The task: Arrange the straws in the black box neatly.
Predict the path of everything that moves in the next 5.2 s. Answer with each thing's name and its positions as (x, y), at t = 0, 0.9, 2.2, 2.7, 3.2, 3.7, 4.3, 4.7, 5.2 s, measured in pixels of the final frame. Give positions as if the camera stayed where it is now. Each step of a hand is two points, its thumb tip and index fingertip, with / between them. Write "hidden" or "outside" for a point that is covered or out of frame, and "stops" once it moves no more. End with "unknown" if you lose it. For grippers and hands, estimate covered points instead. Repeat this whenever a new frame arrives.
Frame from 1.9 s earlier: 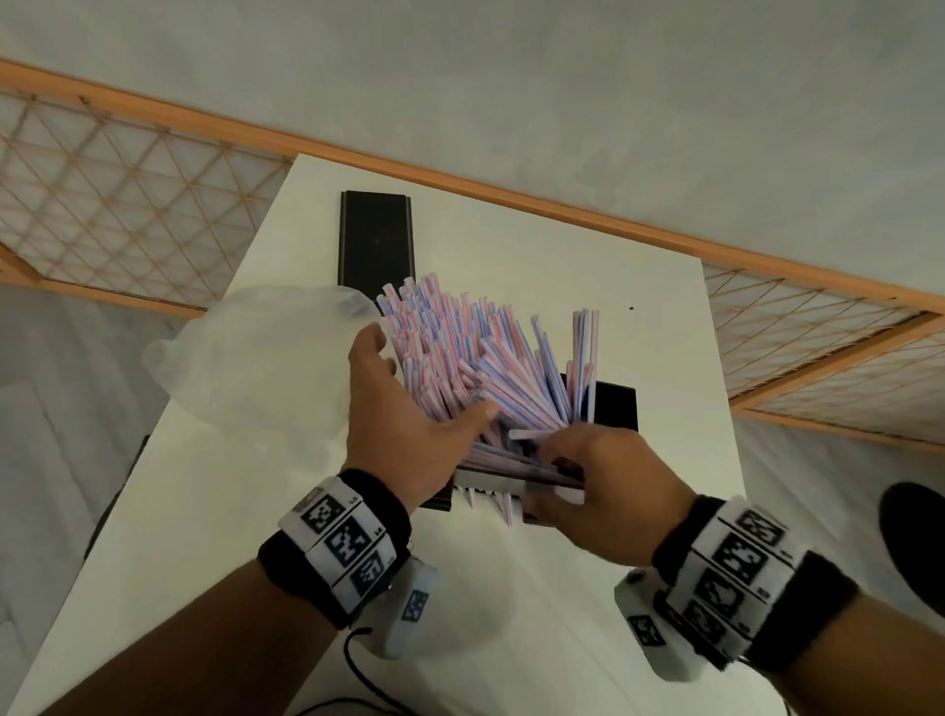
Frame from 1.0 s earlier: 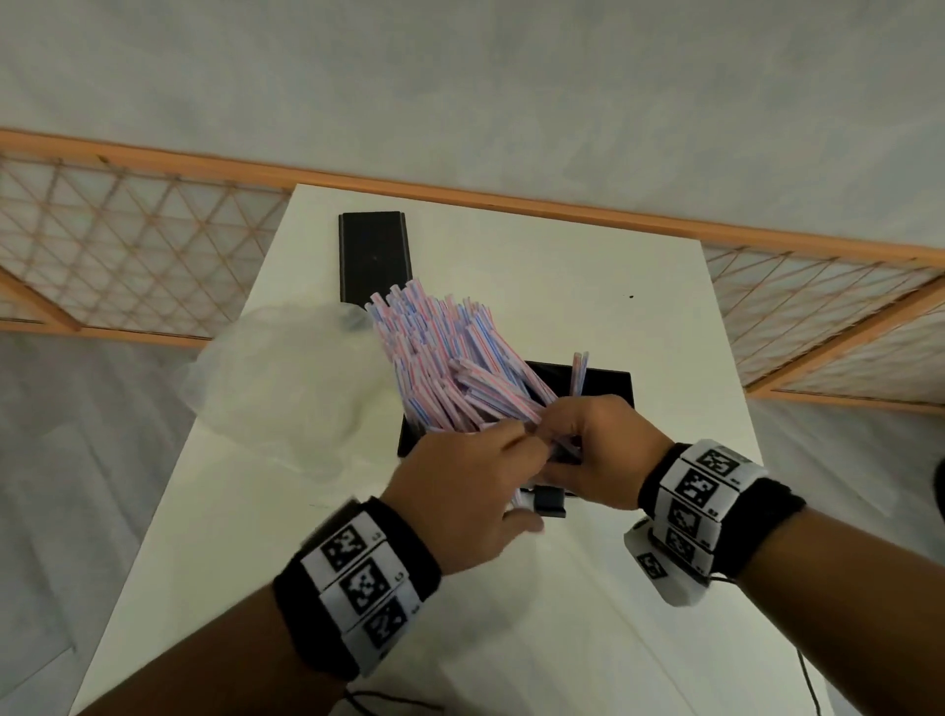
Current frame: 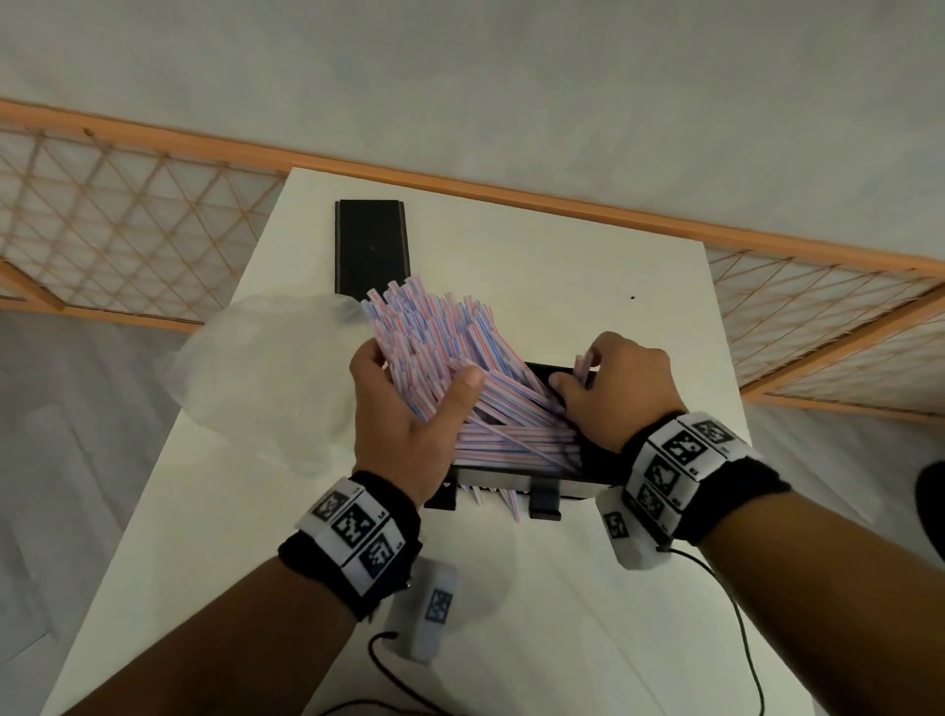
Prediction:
bunch of pink and blue striped straws: (465, 381) (455, 377) (442, 352) (449, 370) (449, 365) (447, 362) (449, 368) (447, 366) (446, 359)
left hand: (477, 369)/(404, 339) (440, 361)/(406, 338) (426, 294)/(411, 278) (391, 349)/(405, 329) (495, 457)/(425, 361) (482, 415)/(409, 364) (465, 430)/(409, 377) (466, 413)/(411, 377) (494, 447)/(414, 372)
right hand: (560, 368)/(590, 374) (533, 463)/(529, 413) (471, 409)/(472, 361) (487, 502)/(510, 468) (506, 519)/(510, 484) (479, 502)/(465, 432) (499, 497)/(530, 463) (486, 504)/(504, 491) (501, 517)/(479, 481)

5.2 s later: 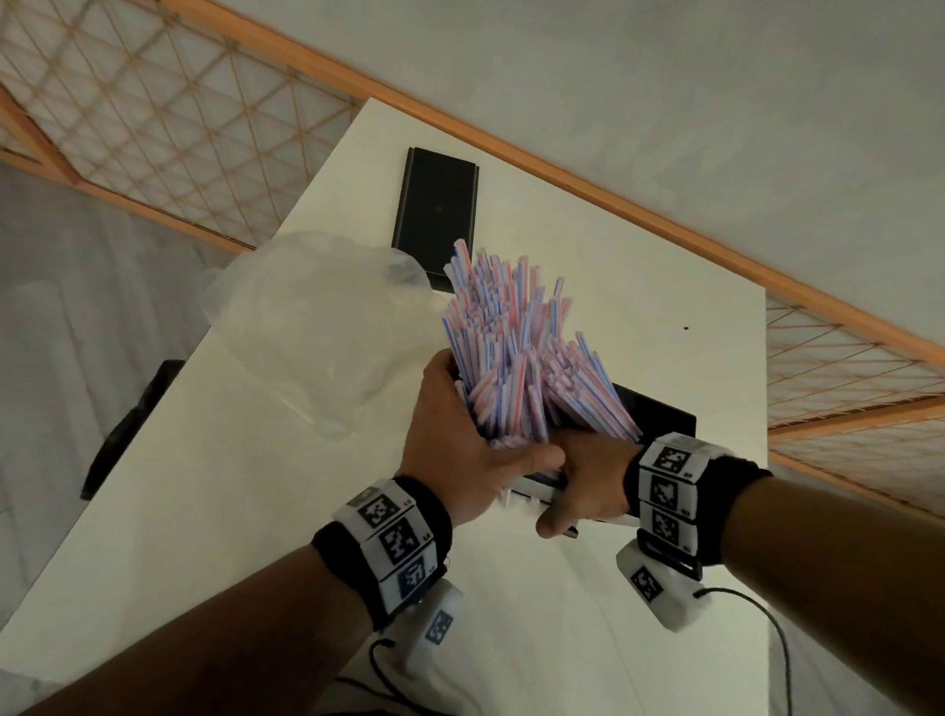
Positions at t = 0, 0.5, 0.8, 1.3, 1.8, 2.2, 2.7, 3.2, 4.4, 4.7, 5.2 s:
bunch of pink and blue striped straws: (517, 354) (523, 366) (523, 364) (521, 361) (520, 363) (522, 361) (520, 367) (520, 363) (523, 362) (518, 362) (530, 371)
left hand: (555, 462)/(482, 360) (553, 446)/(479, 361) (556, 442)/(482, 358) (566, 440)/(487, 358) (558, 432)/(480, 357) (562, 446)/(488, 364) (547, 446)/(495, 368) (547, 447)/(494, 371) (560, 401)/(492, 345) (563, 440)/(502, 350) (560, 436)/(479, 344)
right hand: (534, 530)/(517, 487) (528, 507)/(558, 471) (550, 517)/(551, 489) (538, 527)/(525, 484) (506, 498)/(509, 450) (555, 506)/(583, 471) (551, 514)/(592, 509) (542, 522)/(560, 507) (506, 491)/(525, 436) (527, 492)/(565, 454) (586, 520)/(604, 522)

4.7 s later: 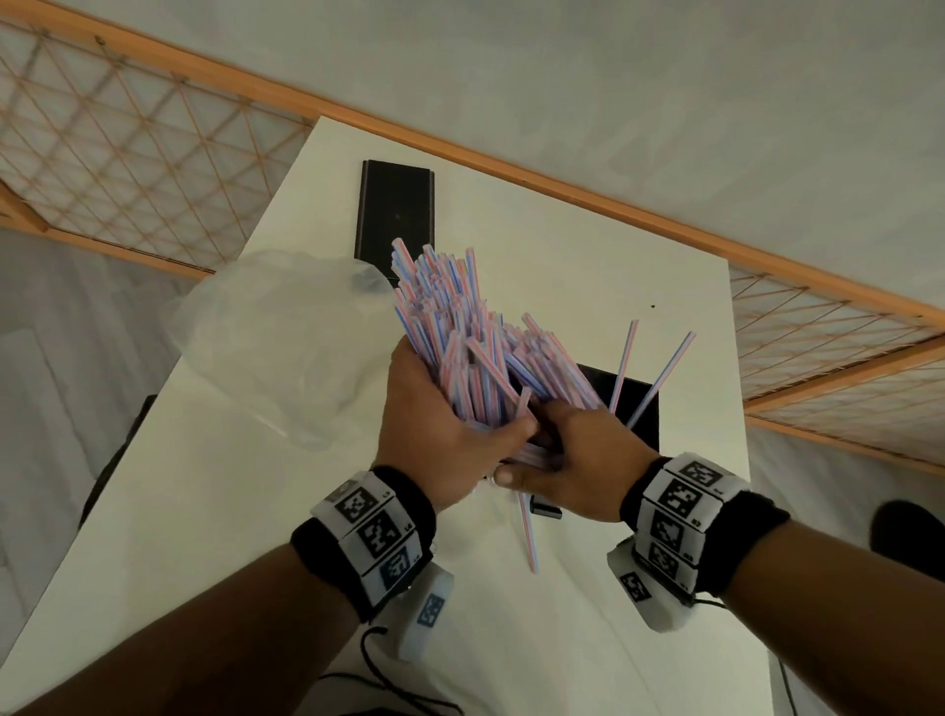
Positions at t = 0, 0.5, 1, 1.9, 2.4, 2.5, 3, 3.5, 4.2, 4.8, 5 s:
bunch of pink and blue striped straws: (475, 354) (488, 361) (495, 365) (494, 362) (483, 351) (484, 355) (492, 360) (492, 354) (487, 356) stops
single striped straw: hidden hidden hidden (514, 555) (621, 431) (719, 394) hidden hidden hidden hidden hidden
left hand: (525, 423)/(455, 343) (523, 421)/(437, 341) (519, 424)/(432, 358) (516, 422)/(441, 364) (513, 414)/(438, 367) (507, 414)/(438, 368) (490, 390)/(446, 373) (526, 437)/(462, 355) (529, 442)/(465, 360) (531, 440)/(452, 359) (530, 433)/(457, 366)
right hand: (496, 478)/(534, 438) (556, 498)/(573, 499) (513, 501)/(522, 488) (517, 582)/(530, 587) (599, 456)/(594, 479) (667, 419)/(655, 440) (529, 469)/(542, 449) (511, 502)/(528, 475) (536, 507)/(539, 477) (483, 491)/(496, 454) (506, 488)/(540, 447)

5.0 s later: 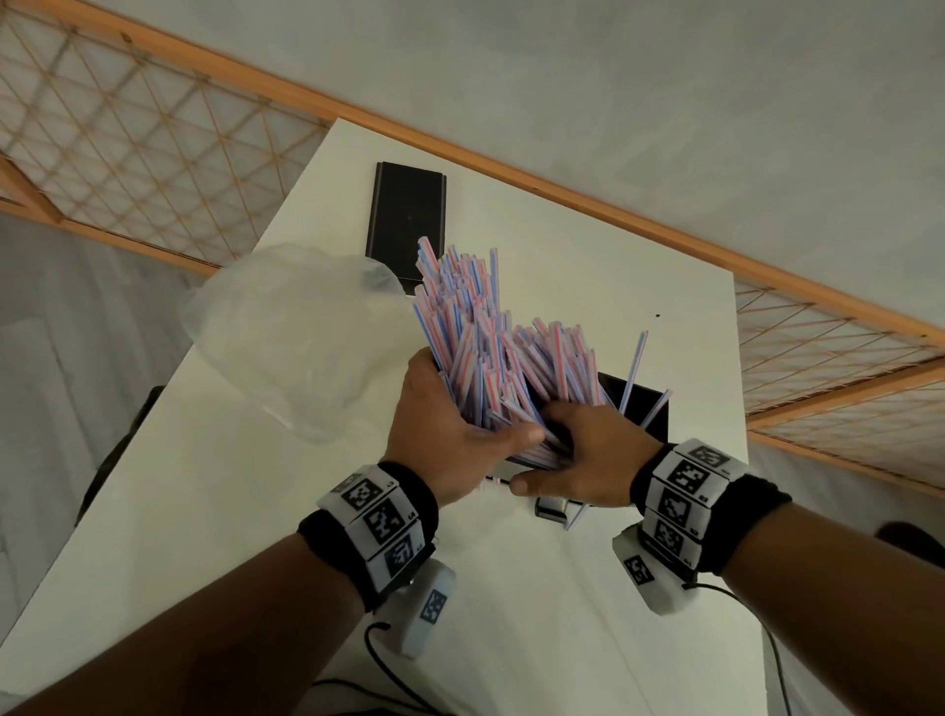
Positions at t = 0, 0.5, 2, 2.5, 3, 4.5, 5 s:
bunch of pink and blue striped straws: (495, 359) (501, 361) (498, 358) (510, 356) (514, 349) (513, 356) (507, 358)
left hand: (535, 431)/(464, 363) (514, 401)/(454, 364) (531, 420)/(476, 381) (497, 358)/(467, 351) (539, 401)/(476, 360) (523, 400)/(468, 369) (517, 409)/(479, 359)
right hand: (508, 485)/(543, 447) (524, 491)/(552, 459) (520, 483)/(560, 437) (502, 501)/(519, 465) (502, 506)/(491, 452) (493, 491)/(493, 434) (472, 475)/(497, 415)

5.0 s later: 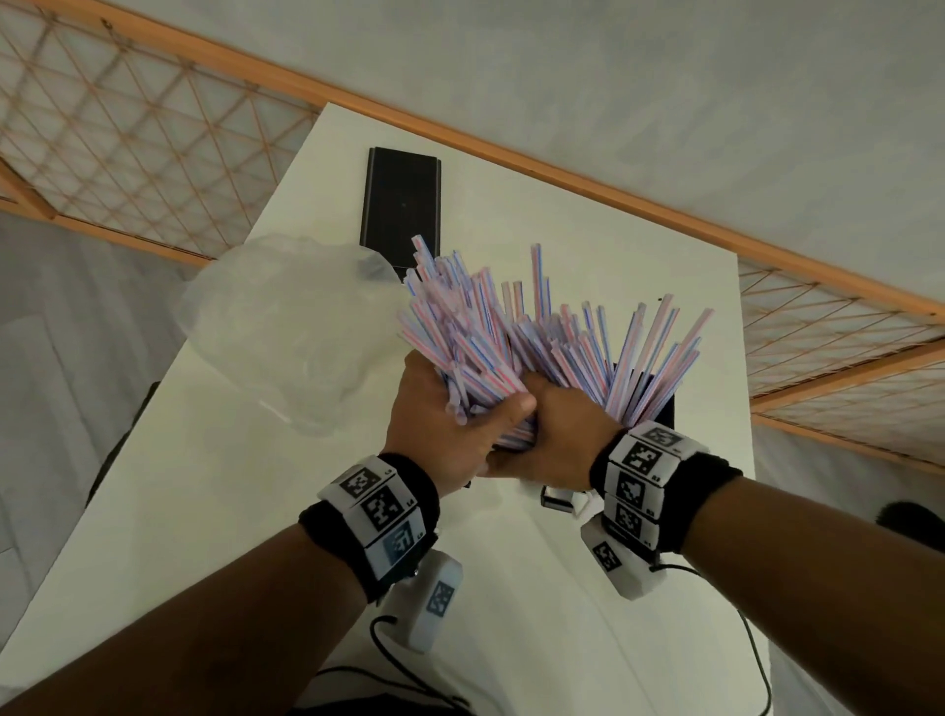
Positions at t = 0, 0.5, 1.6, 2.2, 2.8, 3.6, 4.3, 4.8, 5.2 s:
bunch of pink and blue striped straws: (505, 347) (520, 358) (509, 354) (506, 359) (482, 343) (520, 364) (621, 428) (520, 362) (504, 363)
left hand: (516, 399)/(476, 348) (495, 397)/(456, 383) (517, 421)/(483, 367) (531, 419)/(464, 356) (509, 398)/(447, 356) (508, 330)/(502, 351) outside/(845, 117) (469, 182)/(459, 186) (433, 292)/(402, 320)
right hand: (471, 467)/(496, 404) (599, 427)/(632, 426) (600, 368)/(619, 372) (607, 431)/(634, 375) (552, 411)/(550, 364) (523, 418)/(553, 391) (671, 260)/(681, 338) (531, 443)/(587, 435) (525, 467)/(603, 457)

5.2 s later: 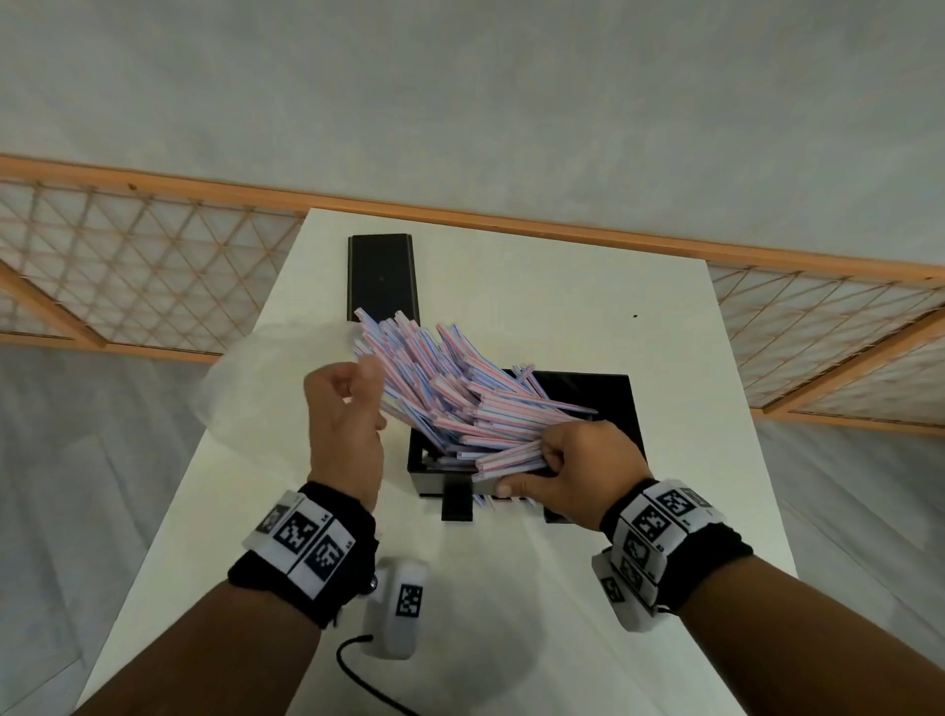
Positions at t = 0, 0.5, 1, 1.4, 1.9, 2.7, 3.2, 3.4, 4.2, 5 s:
bunch of pink and blue striped straws: (461, 399) (457, 403) (463, 409) (485, 458) (485, 458) (455, 404) (458, 398) (454, 395) (457, 398) (470, 397)
left hand: (372, 348)/(367, 377) (406, 374)/(395, 404) (420, 349)/(404, 376) (471, 292)/(443, 318) (527, 296)/(501, 241) (387, 355)/(386, 375) (463, 381)/(414, 352) (474, 390)/(418, 364) (476, 392)/(416, 372) (470, 390)/(419, 375)
right hand: (497, 491)/(570, 470) (484, 508)/(560, 494) (479, 469)/(538, 479) (451, 405)/(489, 347) (510, 396)/(539, 434) (501, 494)/(539, 477) (503, 512)/(504, 464) (497, 518)/(496, 472) (498, 523)/(506, 466) (524, 538)/(526, 499)

